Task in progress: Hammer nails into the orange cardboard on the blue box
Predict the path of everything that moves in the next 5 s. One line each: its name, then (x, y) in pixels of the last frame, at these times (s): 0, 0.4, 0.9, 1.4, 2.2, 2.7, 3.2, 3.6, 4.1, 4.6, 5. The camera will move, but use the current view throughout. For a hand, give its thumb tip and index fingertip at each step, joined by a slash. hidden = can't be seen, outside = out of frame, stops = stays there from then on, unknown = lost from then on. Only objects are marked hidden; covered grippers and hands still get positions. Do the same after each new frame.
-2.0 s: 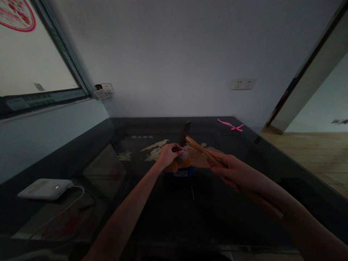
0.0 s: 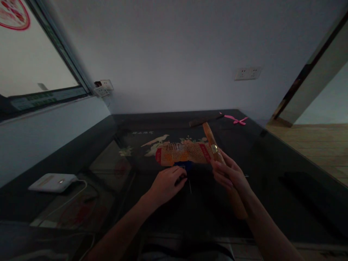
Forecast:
hammer with wooden handle: (215, 151) (212, 153) (213, 151) (210, 152) (210, 148) (209, 147) (205, 154) (205, 156) (206, 147) (215, 146) (215, 146)
thin metal nail: hidden hidden (188, 181) (182, 143) (181, 146) (182, 147) (181, 147) (181, 149) (182, 148) hidden hidden
thin metal nail: (190, 187) (190, 187) (190, 187) (190, 187) (190, 187) (190, 187) (190, 187) (190, 187) (190, 187) (190, 187) (188, 171)
left hand: (182, 181)/(185, 178) (185, 181)/(185, 181) (184, 184)/(188, 182) (181, 142)/(181, 142) (181, 147)/(182, 147) (182, 147)/(182, 147) (182, 148)/(182, 147) (182, 148)/(182, 147) (182, 148)/(182, 148) (199, 189)/(190, 188) (193, 193)/(189, 189)
right hand: (215, 163)/(210, 149) (212, 165)/(206, 149) (212, 163)/(208, 148) (210, 164)/(206, 149) (210, 163)/(206, 144) (209, 166)/(203, 145) (207, 171)/(200, 150) (207, 172)/(202, 153) (206, 157)/(203, 142) (213, 156)/(210, 141) (214, 157)/(211, 141)

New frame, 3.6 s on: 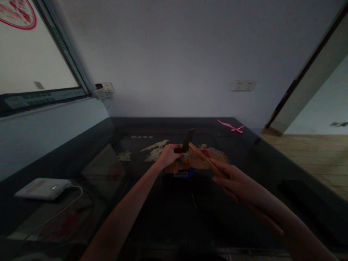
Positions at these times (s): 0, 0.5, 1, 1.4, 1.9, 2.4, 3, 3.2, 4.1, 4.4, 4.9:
hammer with wooden handle: (210, 163) (210, 153) (219, 153) (219, 153) (219, 153) (218, 154) (215, 155) (213, 156) (213, 161) (213, 158) (212, 162)
thin metal nail: (194, 201) (194, 201) (194, 201) (191, 182) (189, 162) (187, 146) (187, 152) (186, 152) (185, 154) stops
left hand: (184, 154)/(184, 153) (185, 154)/(184, 154) (204, 196)/(194, 195) (196, 201)/(191, 196) (198, 198)/(200, 196) (186, 146)/(185, 146) (187, 152)/(187, 152) stops
right hand: (213, 178)/(206, 160) (211, 164)/(207, 149) (218, 163)/(213, 148) (218, 164)/(214, 148) (218, 165)/(214, 149) (217, 164)/(212, 150) (214, 166)/(210, 151) (213, 168)/(209, 151) (215, 176)/(205, 155) (215, 176)/(206, 155) (214, 177)/(205, 158)

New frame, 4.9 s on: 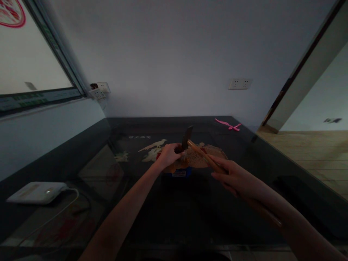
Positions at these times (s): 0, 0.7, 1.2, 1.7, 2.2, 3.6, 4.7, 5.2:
hammer with wooden handle: (209, 160) (209, 161) (211, 155) (196, 159) (195, 159) (191, 158) (190, 160) (197, 156)
left hand: (183, 153)/(183, 151) (183, 153)/(184, 151) (172, 154)/(172, 147) (168, 152)/(169, 151) (166, 150)/(167, 150) (167, 152)/(167, 152) (166, 152)/(166, 152) (170, 153)/(170, 148)
right hand: (211, 175)/(202, 156) (212, 176)/(205, 158) (211, 170)/(203, 151) (196, 173)/(189, 155) (194, 173)/(188, 154) (191, 173)/(183, 156) (190, 174)/(183, 156) (197, 172)/(190, 152)

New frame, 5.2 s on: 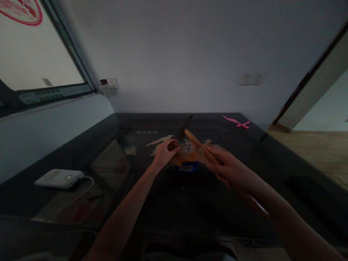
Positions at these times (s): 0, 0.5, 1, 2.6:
hammer with wooden handle: (206, 152) (202, 154) (202, 155) (311, 217)
left hand: (178, 148)/(178, 144) (178, 146)/(178, 146) (177, 146)/(178, 147) (178, 172)/(176, 159)
right hand: (206, 166)/(199, 147) (202, 168)/(195, 149) (202, 168)/(195, 151) (321, 246)/(306, 222)

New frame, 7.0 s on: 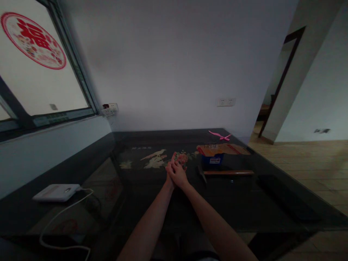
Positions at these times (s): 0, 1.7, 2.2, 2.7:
right hand: (167, 168)/(167, 166) (172, 162)/(172, 154) (173, 160)/(170, 157) (170, 164)/(168, 158)

